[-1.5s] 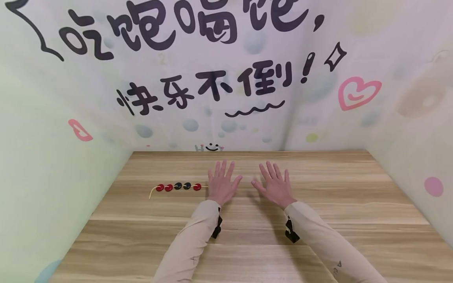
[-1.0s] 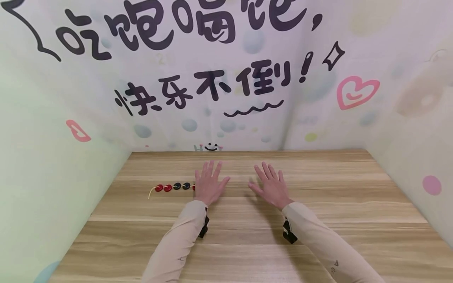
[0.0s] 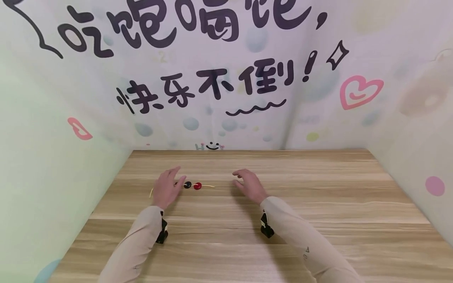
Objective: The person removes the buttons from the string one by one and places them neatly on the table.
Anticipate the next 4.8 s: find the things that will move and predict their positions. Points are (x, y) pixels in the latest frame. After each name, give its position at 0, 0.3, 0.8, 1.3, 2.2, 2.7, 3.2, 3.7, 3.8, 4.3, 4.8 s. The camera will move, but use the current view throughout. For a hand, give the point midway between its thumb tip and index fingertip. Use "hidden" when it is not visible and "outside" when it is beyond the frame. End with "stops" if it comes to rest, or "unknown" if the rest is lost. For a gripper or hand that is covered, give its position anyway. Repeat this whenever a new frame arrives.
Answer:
red button: (160, 187) (160, 187) (160, 187) (160, 187) (163, 187) (169, 193) (183, 193) (199, 192) (203, 192) (215, 193) (224, 193)
red button: (169, 187) (169, 187) (169, 187) (169, 187) (172, 187) (179, 191) (193, 192) (209, 193) (212, 193) (225, 192) (234, 194)
black button: (178, 185) (178, 185) (178, 185) (178, 185) (182, 185) (190, 188) (203, 190) (219, 190) (222, 190) (236, 191) (246, 192)
black button: (188, 185) (188, 185) (188, 185) (188, 185) (192, 184) (200, 187) (213, 189) (229, 190) (233, 190) (246, 190) (256, 192)
red button: (197, 186) (197, 186) (197, 186) (197, 186) (202, 186) (212, 188) (224, 190) (241, 191) (244, 191) (259, 191) (269, 193)
yellow string: (192, 186) (192, 186) (178, 182) (178, 179) (184, 183) (193, 186) (205, 188) (223, 187) (227, 187) (240, 188) (250, 189)
left hand: (182, 171) (164, 178) (152, 188) (151, 192) (152, 195) (155, 197) (170, 196) (187, 193) (190, 193) (202, 192) (211, 193)
right hand: (232, 178) (224, 179) (212, 184) (210, 185) unknown

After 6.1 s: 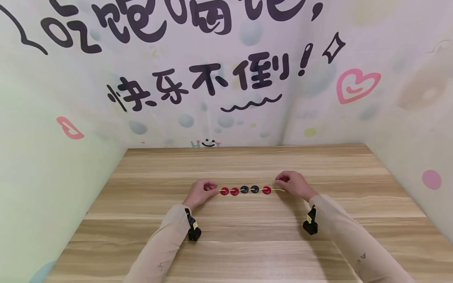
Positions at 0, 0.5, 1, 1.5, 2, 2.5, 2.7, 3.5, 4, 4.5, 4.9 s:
red button: (224, 191) (224, 191) (224, 191) (224, 191) (224, 190) (225, 188) (226, 187) (229, 185) stops
yellow string: (247, 189) (246, 189) (221, 191) (220, 189) (220, 186) (222, 185) (221, 185) (223, 185) stops
left hand: (217, 188) (219, 191) (219, 191) (218, 189) (218, 186) (219, 183) (219, 185) (220, 184) (220, 182) (222, 183) (226, 182)
right hand: (275, 182) (246, 181) (229, 185) (225, 188) (225, 191) (225, 188) (226, 187) (228, 185) stops

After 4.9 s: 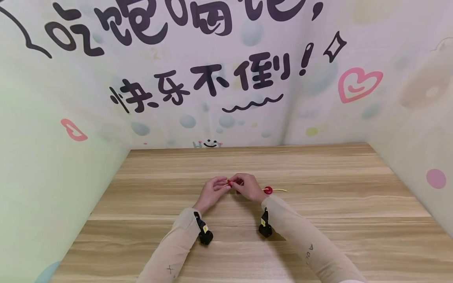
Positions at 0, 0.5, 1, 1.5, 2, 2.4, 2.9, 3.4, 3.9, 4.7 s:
red button: (229, 182) (229, 182) (220, 182) (213, 182) (202, 185) stops
left hand: (228, 182) (229, 183) (221, 183) (214, 183) (204, 185) (202, 186) (201, 186) (203, 181) (227, 182) (230, 181)

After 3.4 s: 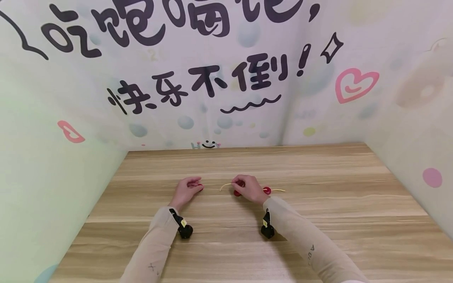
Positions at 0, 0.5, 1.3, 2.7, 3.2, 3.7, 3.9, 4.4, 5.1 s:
left hand: (201, 182) (226, 182) (228, 181) (232, 185) (234, 184) (231, 184) (230, 184) stops
right hand: (231, 185) (230, 184) (233, 187) (235, 187) (236, 192) (237, 194) (238, 195) (240, 199) (241, 195)

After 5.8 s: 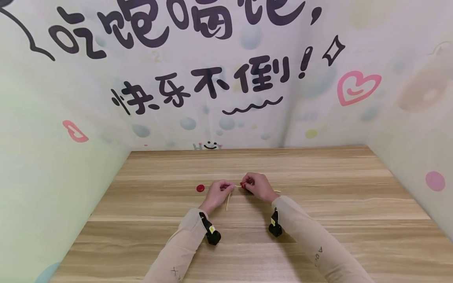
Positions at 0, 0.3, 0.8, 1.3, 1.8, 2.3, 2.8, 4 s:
red button: (243, 186) (241, 186) (243, 183) (243, 181) (242, 183) (239, 182) (226, 181) (201, 179)
left hand: (233, 186) (234, 183) (236, 184) (238, 189) (241, 183) (240, 182) (228, 181) (202, 179)

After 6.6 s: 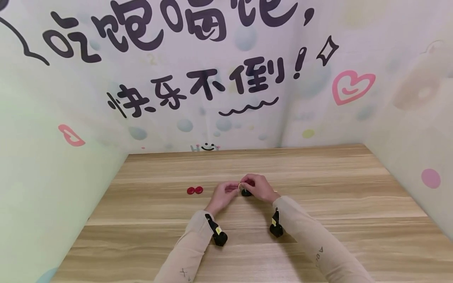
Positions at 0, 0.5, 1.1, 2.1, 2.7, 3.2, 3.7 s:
right hand: (240, 184) (240, 187) (241, 186) (238, 192) (239, 193) stops

